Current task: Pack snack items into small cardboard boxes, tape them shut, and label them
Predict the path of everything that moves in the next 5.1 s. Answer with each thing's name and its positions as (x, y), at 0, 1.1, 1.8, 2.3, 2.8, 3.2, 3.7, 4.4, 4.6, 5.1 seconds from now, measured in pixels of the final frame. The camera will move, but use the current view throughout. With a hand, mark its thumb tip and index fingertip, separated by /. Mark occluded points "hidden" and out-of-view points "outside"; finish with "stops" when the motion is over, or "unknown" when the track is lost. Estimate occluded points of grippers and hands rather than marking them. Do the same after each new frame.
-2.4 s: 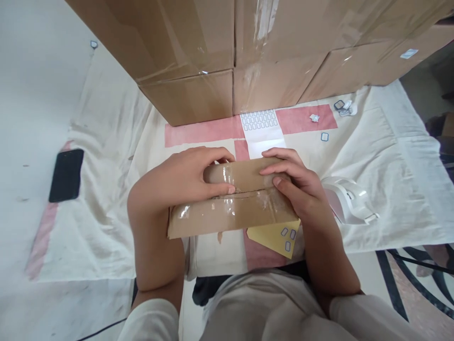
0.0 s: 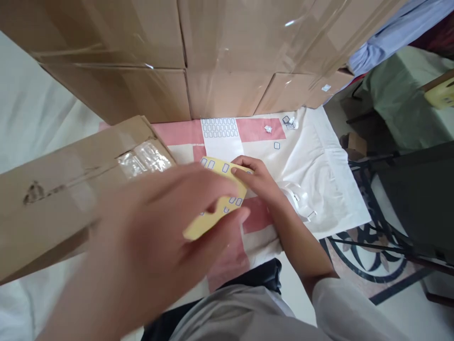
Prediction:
yellow label backing sheet: (221, 197) (235, 200) (239, 200) (240, 208) (242, 209) (239, 210) stops
small white label sticker: (226, 168) (233, 175) (233, 173) (232, 175) (235, 174) (231, 173) (231, 174) hidden hidden hidden
left hand: (234, 201)/(228, 193) (237, 179)/(240, 167) (238, 176)/(238, 168) (230, 171)/(231, 171) (235, 175)/(235, 173) (231, 173)/(231, 175) (231, 173)/(231, 173) (233, 173)/(229, 171) stops
right hand: (232, 170)/(236, 176) (235, 170)/(238, 142) (235, 169)/(239, 143) (233, 173)/(236, 145) (234, 173)/(238, 145) (231, 179)/(233, 148) (231, 180)/(231, 150) (232, 179)/(231, 151) stops

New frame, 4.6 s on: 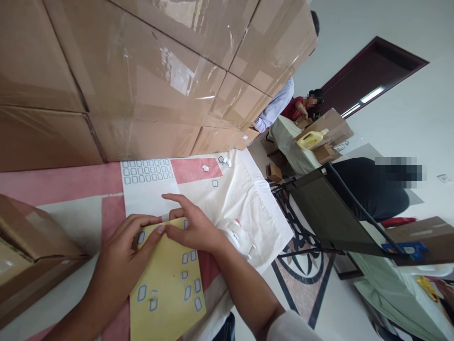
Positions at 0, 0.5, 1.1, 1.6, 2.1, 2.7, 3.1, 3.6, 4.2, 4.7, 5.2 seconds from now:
yellow label backing sheet: (167, 280) (169, 283) (171, 280) (170, 280) (170, 281) (168, 281) (168, 282) (165, 285) (166, 283) (166, 291) (165, 284)
left hand: (162, 227)/(160, 223) (163, 228)/(160, 222) (164, 227)/(161, 223) (161, 224)/(159, 222) (160, 224)/(158, 222) (158, 223)/(156, 220) (157, 222)/(156, 219) (157, 222)/(152, 216) (159, 223)/(153, 217) (157, 222)/(154, 217) (148, 220)/(149, 214)
right hand: (163, 230)/(161, 197) (163, 232)/(160, 197) (166, 231)/(160, 198) (165, 232)/(158, 199) (165, 234)/(157, 200) (165, 235)/(156, 201) (164, 235)/(155, 201) (155, 234)/(161, 230) (162, 233)/(162, 234) (163, 227)/(162, 235) (172, 224)/(167, 230)

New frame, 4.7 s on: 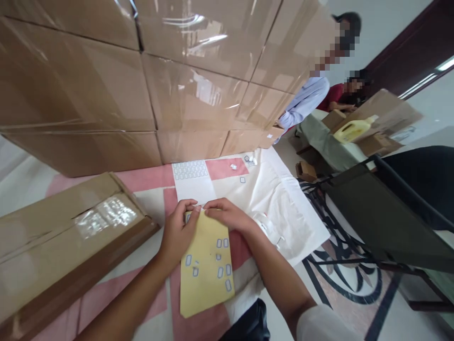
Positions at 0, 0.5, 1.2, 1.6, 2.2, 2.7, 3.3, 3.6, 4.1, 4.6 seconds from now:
taped small cardboard box: (67, 246) (67, 246) (67, 246) (67, 246) (73, 251) (107, 256) (104, 255) (105, 254) (102, 256) (94, 267)
yellow label backing sheet: (206, 261) (206, 257) (213, 249) (207, 245) stops
small white label sticker: (201, 207) (198, 208) (199, 206) (202, 201) (191, 222) (180, 226) (179, 234) (177, 235) (178, 236) hidden
left hand: (198, 208)/(195, 206) (192, 206)/(191, 203) (194, 208)/(188, 201) (92, 204)/(91, 195) (122, 213)/(112, 197) (162, 224)/(153, 205) (161, 223)/(153, 205) (163, 223)/(154, 204) (161, 222)/(153, 204) (145, 216)/(124, 225)
right hand: (202, 212)/(202, 219) (208, 211)/(204, 216) (200, 207)/(199, 211) (204, 205)/(198, 205) (193, 223)/(193, 233) (186, 234)/(176, 232) (182, 244)/(178, 253) (183, 243)/(179, 245) (183, 240)/(176, 238) (184, 238)/(175, 237)

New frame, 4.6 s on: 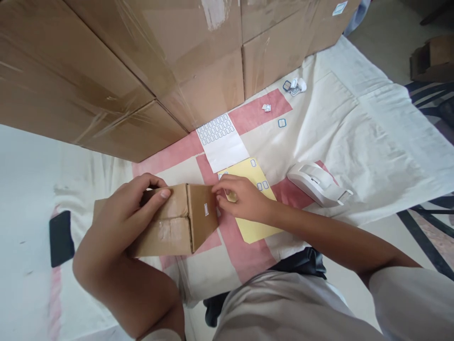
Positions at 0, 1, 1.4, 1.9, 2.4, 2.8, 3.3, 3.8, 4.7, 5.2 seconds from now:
taped small cardboard box: (160, 221) (149, 242) (145, 237) (141, 232) (137, 227) (143, 219) (141, 222) (141, 221) (137, 225) (328, 106)
small white label sticker: hidden hidden hidden hidden (221, 185) (232, 161) (232, 173) stops
left hand: (171, 187)/(166, 194) (98, 200)/(118, 214) unknown
right hand: (220, 198)/(212, 197) (210, 223)/(210, 222) (211, 241)/(203, 239) (211, 251)/(201, 240) (224, 178)/(222, 174) (233, 163)/(233, 152) (233, 173)/(226, 167) (234, 162)/(237, 161) (196, 245)/(176, 176) unknown

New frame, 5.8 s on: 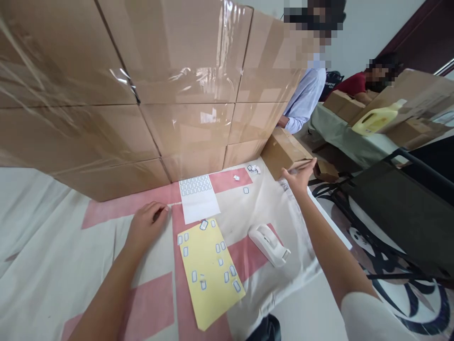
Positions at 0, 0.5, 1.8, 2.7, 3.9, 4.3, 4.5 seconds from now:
taped small cardboard box: (286, 154) (275, 146) hidden hidden (272, 149) stops
small cardboard box with notched flaps: hidden hidden (7, 117) (12, 126) (142, 247) (159, 239) (146, 274)
blue and yellow snack bag: hidden hidden outside outside outside outside (125, 264)
left hand: (167, 209)/(167, 214) (165, 208)/(164, 213) (38, 215)/(48, 213) outside outside unknown
right hand: (282, 170)/(316, 160) (270, 164)/(287, 150) outside outside (172, 277)/(123, 285) (177, 282)/(151, 281) (177, 285)/(163, 278)

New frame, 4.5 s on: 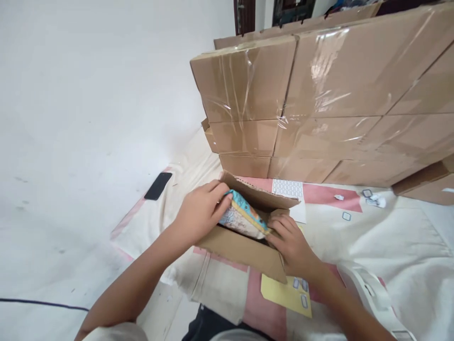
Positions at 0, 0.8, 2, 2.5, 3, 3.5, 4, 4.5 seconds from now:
small cardboard box with notched flaps: (245, 230) (251, 220) (253, 218) (245, 214) (239, 213) (241, 218) (229, 212) (229, 213)
blue and yellow snack bag: (243, 216) (252, 207) (252, 207) (252, 207) (252, 207) (252, 207) (229, 205) (216, 217)
left hand: (227, 195)/(226, 199) (171, 186)/(162, 179) (163, 203)/(179, 196) unknown
right hand: (267, 251)/(260, 239) (265, 246)/(261, 236) (263, 246)/(261, 236) (261, 251)/(258, 234) (269, 249)/(255, 235) (262, 231)/(256, 219) (234, 210)/(229, 194) (228, 214)/(217, 215)

